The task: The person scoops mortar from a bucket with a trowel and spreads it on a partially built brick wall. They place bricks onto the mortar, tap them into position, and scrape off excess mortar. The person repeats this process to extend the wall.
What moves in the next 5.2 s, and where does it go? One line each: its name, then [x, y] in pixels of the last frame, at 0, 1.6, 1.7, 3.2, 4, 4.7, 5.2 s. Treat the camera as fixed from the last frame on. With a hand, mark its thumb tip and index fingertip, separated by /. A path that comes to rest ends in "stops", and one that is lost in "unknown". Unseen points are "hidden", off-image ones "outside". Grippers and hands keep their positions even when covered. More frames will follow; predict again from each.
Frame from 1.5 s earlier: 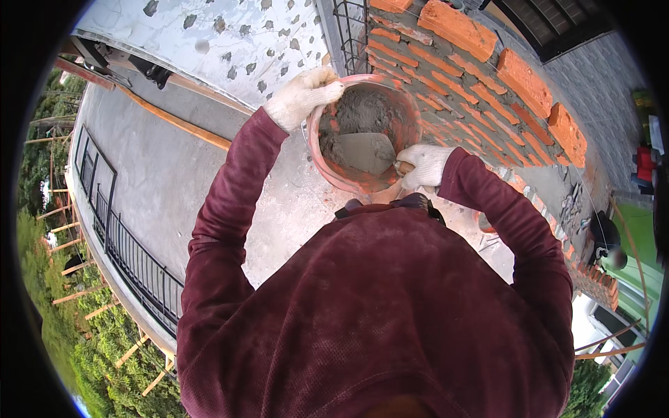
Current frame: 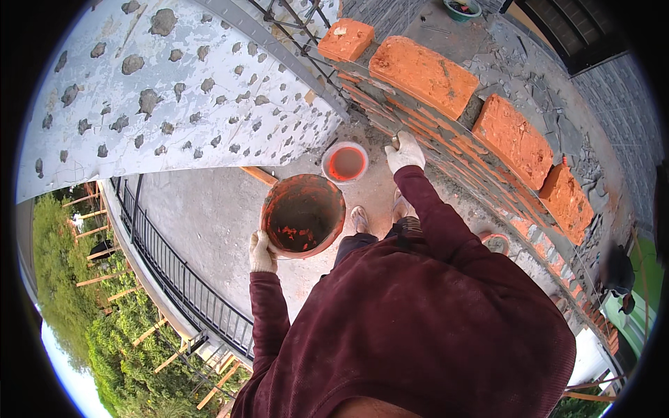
orange mortar bucket: [303, 215] [366, 252] [369, 252] [395, 250] [341, 268] [352, 268] [366, 260]
steel trowel with wooden handle: [391, 139] [376, 226] [382, 230] [426, 282] [550, 101] [507, 133] [496, 121]
left hand: [259, 229]/[264, 233] [331, 228]/[329, 231] [332, 229]/[329, 231] [343, 246]/[343, 241] [305, 282]/[305, 289] [319, 288]/[322, 292] [334, 277]/[334, 281]
right hand: [389, 147]/[397, 139] [404, 243]/[403, 233] [406, 252]/[404, 242] [459, 298]/[441, 295] [568, 128]/[553, 120] [516, 141]/[514, 130] [491, 113]/[497, 130]

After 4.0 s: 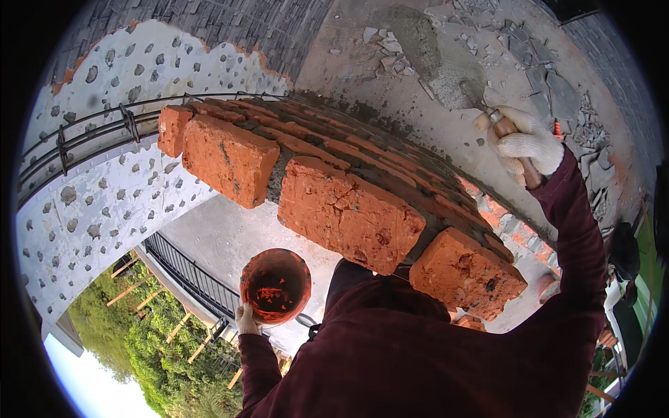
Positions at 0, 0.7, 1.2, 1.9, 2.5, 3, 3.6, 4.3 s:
orange mortar bucket: [276, 285] [281, 287] [289, 281] [289, 272] [248, 275] [219, 301] [214, 314] [214, 329]
steel trowel with wooden handle: [470, 92] [404, 149] [390, 133] [426, 175] [292, 208] [198, 273] [232, 293] [234, 325]
left hand: [245, 302]/[247, 306] [252, 308]/[256, 310] [259, 301]/[262, 303] [257, 286]/[260, 288] [200, 294]/[210, 294] [180, 303]/[184, 293] [179, 312]/[181, 305] [189, 339]/[190, 336]
right hand: [502, 144]/[480, 124] [420, 158]/[418, 141] [382, 121]/[391, 146] [443, 150]/[449, 172] [371, 269]/[361, 234] [225, 269]/[216, 264] [262, 297]/[249, 287] [262, 343]/[275, 331]

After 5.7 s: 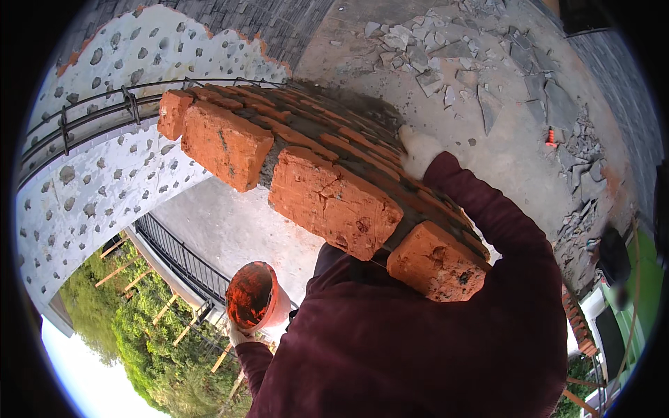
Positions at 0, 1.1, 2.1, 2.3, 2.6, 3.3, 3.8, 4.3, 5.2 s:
orange mortar bucket: [257, 298] [268, 264] [197, 262] [183, 256] [173, 262] [182, 268] [187, 272] [189, 291] [213, 224]
steel trowel with wooden handle: [395, 120] [406, 171] [164, 249] [159, 239] [157, 256] [214, 255] [189, 236] [215, 276] [196, 131]
left hand: [231, 318]/[234, 316] [234, 290]/[239, 291] [141, 258]/[151, 247] [133, 253]/[139, 234] [124, 263]/[128, 245] [139, 267]/[141, 254] [148, 265]/[148, 252] [152, 281]/[154, 268] [186, 226]/[191, 222]
right hand: [409, 147]/[411, 134] [422, 153]/[430, 181] [192, 239]/[176, 235] [189, 236]/[177, 233] [192, 260]/[177, 255] [250, 268]/[233, 255] [217, 261]/[230, 240] [228, 284]/[239, 285] [221, 158]/[227, 128]

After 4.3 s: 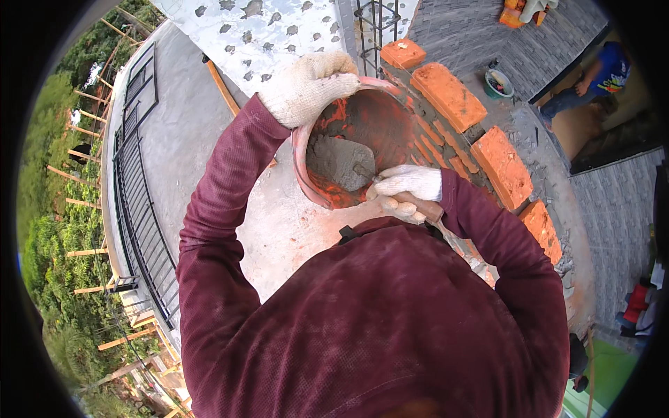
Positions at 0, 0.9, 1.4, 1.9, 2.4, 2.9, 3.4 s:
orange mortar bucket: [353, 144] [332, 147] [338, 153] [345, 130] [352, 120] [361, 125] [349, 137]
steel trowel with wooden handle: [358, 170] [440, 74] [429, 74] [448, 119] [383, 124] [367, 102] [373, 164]
left hand: [352, 84]/[347, 86] [300, 127]/[301, 131] [304, 133]/[305, 137] [311, 97]/[312, 102] [323, 72]/[324, 72] [323, 79]/[325, 78] [318, 87]/[315, 90]
right hand: [380, 183]/[371, 200] [449, 99]/[460, 92] [444, 71]/[422, 77] [457, 152]/[455, 156] [419, 161]/[417, 136] [412, 156]/[400, 122] [409, 199]/[405, 177]

